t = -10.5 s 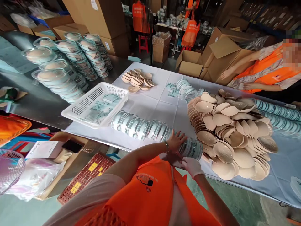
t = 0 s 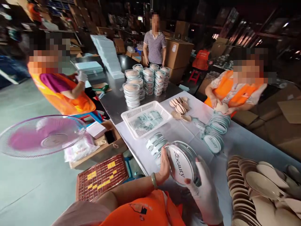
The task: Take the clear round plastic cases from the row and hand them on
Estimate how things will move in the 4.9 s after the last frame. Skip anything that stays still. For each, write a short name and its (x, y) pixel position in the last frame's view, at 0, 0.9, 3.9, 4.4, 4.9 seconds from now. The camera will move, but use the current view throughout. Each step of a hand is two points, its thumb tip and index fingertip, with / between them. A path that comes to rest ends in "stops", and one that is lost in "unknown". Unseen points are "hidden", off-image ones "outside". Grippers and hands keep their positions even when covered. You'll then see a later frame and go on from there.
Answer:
right hand: (186, 174)/(195, 160) (212, 197)/(216, 194) (204, 203)/(206, 197) unknown

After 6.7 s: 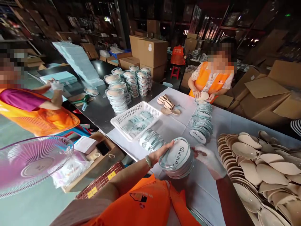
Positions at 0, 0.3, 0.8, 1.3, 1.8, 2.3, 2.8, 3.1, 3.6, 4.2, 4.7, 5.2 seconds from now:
clear round plastic case: (175, 154) (166, 160) (170, 158) (175, 144) (177, 145) (173, 145) (165, 139) (162, 133) (163, 138) (166, 137) (164, 143) (171, 143)
left hand: (174, 140)/(182, 150) (167, 142)/(175, 153) (167, 141)/(176, 151) (165, 135)/(178, 140) (167, 134)/(180, 138) (163, 135)/(165, 130) (152, 132)/(153, 126) (149, 124)/(152, 120) (152, 129)/(158, 126) (153, 128)/(158, 124) (154, 129)/(165, 133) (163, 132)/(168, 130)
right hand: (192, 152)/(191, 150) (182, 155)/(183, 153) (189, 148)/(183, 148) (177, 162)/(175, 169) (184, 165)/(181, 166) (189, 152)/(184, 150) (174, 146)/(176, 134) (170, 136)/(175, 131) (163, 136)/(185, 120) (177, 138)/(184, 136) (177, 149)/(177, 143) (177, 155)/(176, 157)

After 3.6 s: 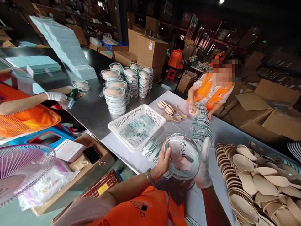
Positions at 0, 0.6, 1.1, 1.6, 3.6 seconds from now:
clear round plastic case: (182, 156) (181, 153) (178, 159) (188, 161) (205, 161)
left hand: (170, 145)/(172, 139) (170, 144)/(171, 137) (167, 143)/(176, 146) (182, 149)/(183, 144) (198, 161)/(191, 152)
right hand: (181, 154)/(206, 138) (194, 156)/(197, 152) (193, 168)/(190, 159) (197, 177)/(194, 177) (215, 166)/(214, 162)

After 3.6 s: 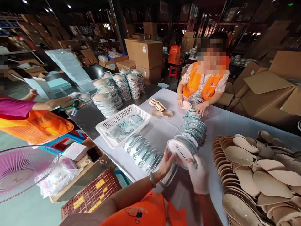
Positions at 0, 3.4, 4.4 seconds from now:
left hand: (173, 154)/(169, 145) (153, 143)/(165, 155) (156, 169)/(160, 150)
right hand: (189, 158)/(190, 154) (154, 166)/(153, 158) unknown

